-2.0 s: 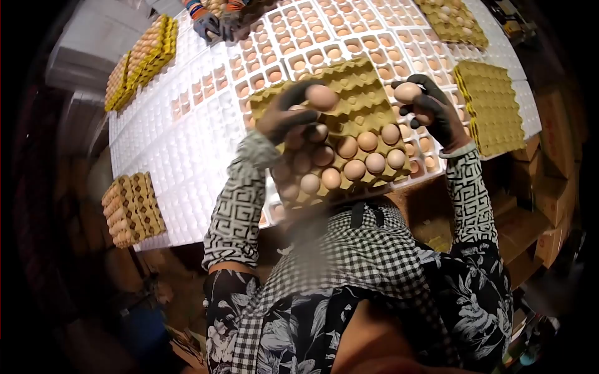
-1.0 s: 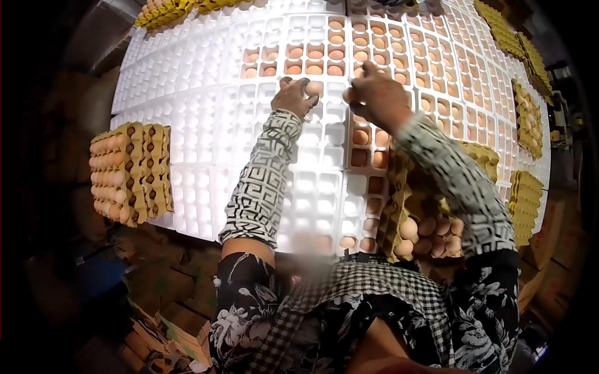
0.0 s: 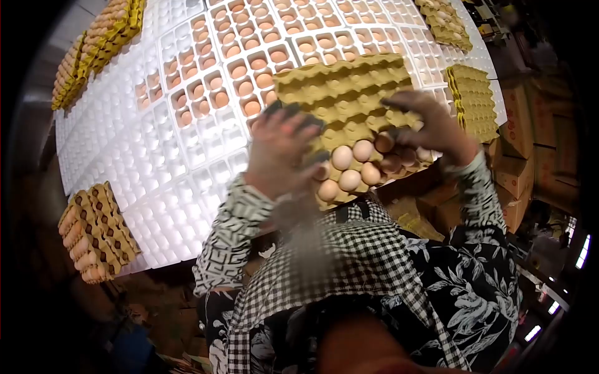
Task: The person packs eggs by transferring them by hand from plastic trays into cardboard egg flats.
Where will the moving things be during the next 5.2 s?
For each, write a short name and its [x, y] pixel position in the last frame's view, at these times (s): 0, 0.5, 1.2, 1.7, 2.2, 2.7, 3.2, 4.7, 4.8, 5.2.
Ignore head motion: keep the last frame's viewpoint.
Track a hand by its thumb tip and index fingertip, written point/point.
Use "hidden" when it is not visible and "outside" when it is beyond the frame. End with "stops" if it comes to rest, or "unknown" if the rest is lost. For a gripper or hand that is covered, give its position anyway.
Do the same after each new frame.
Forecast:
handful of brown eggs: [337, 161] [370, 140] [332, 174] [183, 153] [173, 160] [204, 152] stops
handful of brown eggs: [398, 150] [427, 135] [364, 159] [249, 150] [211, 153] [230, 138] stops
handful of brown eggs: hidden hidden hidden [315, 201] [315, 201] [315, 201] [330, 190] [210, 188] [207, 185] [188, 211]
handful of brown eggs: hidden hidden hidden hidden hidden [394, 189] [454, 158] [284, 230] [242, 219] [252, 160]
left hand: [318, 159]/[319, 124] [374, 152]/[371, 117] [336, 192]/[336, 167] [190, 157]/[175, 150] [160, 154]/[163, 144] [209, 156]/[197, 143] [317, 183]/[322, 159] [222, 195]/[202, 183] [219, 191]/[202, 180] [190, 202]/[187, 194]
right hand: [392, 132]/[383, 106] [426, 138]/[418, 116] [371, 183]/[370, 176] [251, 165]/[244, 146] [209, 168]/[199, 159] [379, 43]/[362, 11] [438, 162]/[439, 132] [305, 233]/[293, 205] [261, 220]/[252, 195] [254, 169]/[253, 149]

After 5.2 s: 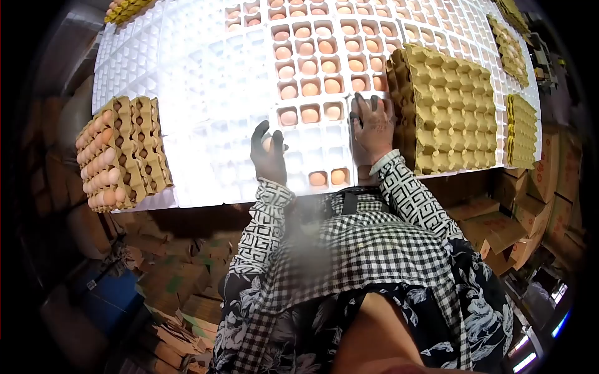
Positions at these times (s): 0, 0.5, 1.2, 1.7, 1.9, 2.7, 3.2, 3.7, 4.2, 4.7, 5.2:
olive cardboard egg flat: [446, 110] [451, 114] [524, 126] [519, 129] [522, 133] stops
handful of brown eggs: [271, 143] [303, 117] hidden hidden hidden hidden hidden hidden hidden hidden hidden
handful of brown eggs: [361, 110] [370, 120] hidden hidden hidden hidden hidden hidden hidden hidden hidden
handful of brown eggs: hidden hidden [415, 67] [415, 67] [415, 67] [422, 69] [416, 58] [433, 59] [310, 141] [292, 140] [316, 136]
handful of brown eggs: hidden hidden hidden [474, 80] [474, 80] [487, 83] [477, 62] [440, 57] [417, 144] [348, 153] hidden
left hand: [278, 133]/[270, 127] [329, 129]/[328, 114] [439, 133]/[437, 106] [439, 133]/[431, 107] [434, 131]/[430, 106] [431, 89]/[419, 68] [414, 70]/[415, 46] [429, 70]/[427, 53] [312, 145]/[298, 135] [297, 141]/[291, 124] [415, 110]/[410, 87]
right hand: [356, 121]/[362, 101] [454, 163]/[459, 147] [529, 159]/[530, 159] [519, 162]/[519, 164] [528, 155]/[529, 157] [503, 86]/[496, 79] [485, 68]/[481, 50] [450, 69]/[454, 66] [431, 159]/[422, 139] [351, 170]/[342, 155] [448, 96]/[449, 75]

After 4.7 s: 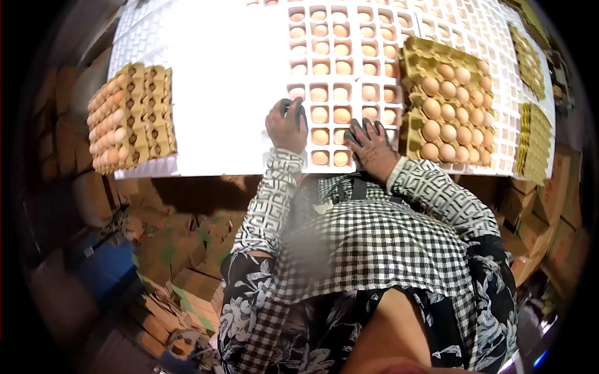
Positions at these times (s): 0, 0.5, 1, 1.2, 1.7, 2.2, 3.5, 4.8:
handful of brown eggs: [296, 112] [319, 106] hidden hidden hidden hidden hidden hidden
handful of brown eggs: [431, 96] [431, 96] [440, 54] [453, 72] [441, 67] [238, 123] [239, 103] [239, 103]
handful of brown eggs: [455, 74] [457, 77] [520, 80] [476, 78] [484, 82] [430, 82] [270, 101] [270, 101]
handful of brown eggs: hidden hidden hidden hidden hidden hidden [458, 100] [431, 102]
left hand: [302, 116]/[297, 99] [422, 94]/[419, 71] [450, 53]/[434, 49] [459, 77]/[445, 65] [444, 92]/[437, 86] [252, 129]/[235, 122] [463, 105]/[467, 89] [432, 118]/[430, 98]
right hand: [355, 153]/[348, 137] [459, 85]/[460, 65] [528, 78]/[521, 64] [475, 62]/[480, 59] [481, 76]/[492, 79] [431, 91]/[431, 72] [487, 103]/[489, 91] [487, 123]/[490, 104]

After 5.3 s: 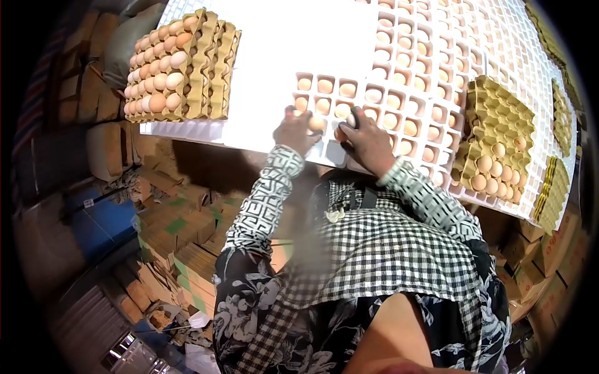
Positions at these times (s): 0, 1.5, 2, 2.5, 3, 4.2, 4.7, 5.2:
handful of brown eggs: [345, 126] [328, 131] [328, 131] [328, 131] hidden hidden hidden hidden
handful of brown eggs: [481, 173] [510, 168] [480, 183] [351, 158] [291, 58] hidden hidden hidden
handful of brown eggs: hidden [508, 169] [498, 183] [397, 143] [335, 61] [451, 82] [451, 82] hidden
handful of brown eggs: hidden hidden [515, 187] [515, 187] [515, 187] [517, 179] [527, 201] [537, 206]
handful of brown eggs: hidden hidden hidden [487, 186] [487, 186] [487, 186] [489, 175] [500, 178]
left hand: [318, 137]/[308, 113] [504, 171]/[504, 154] [468, 180]/[464, 165] [354, 163]/[346, 147] [305, 56]/[299, 42] [494, 186]/[507, 168] [500, 190]/[505, 176] [518, 193]/[519, 178]
right hand: [349, 143]/[344, 129] [503, 177]/[510, 165] [499, 190]/[498, 190] [395, 158]/[397, 133] [330, 65]/[343, 46] [521, 178]/[525, 186] [529, 202]/[531, 195] [549, 210]/[543, 198]

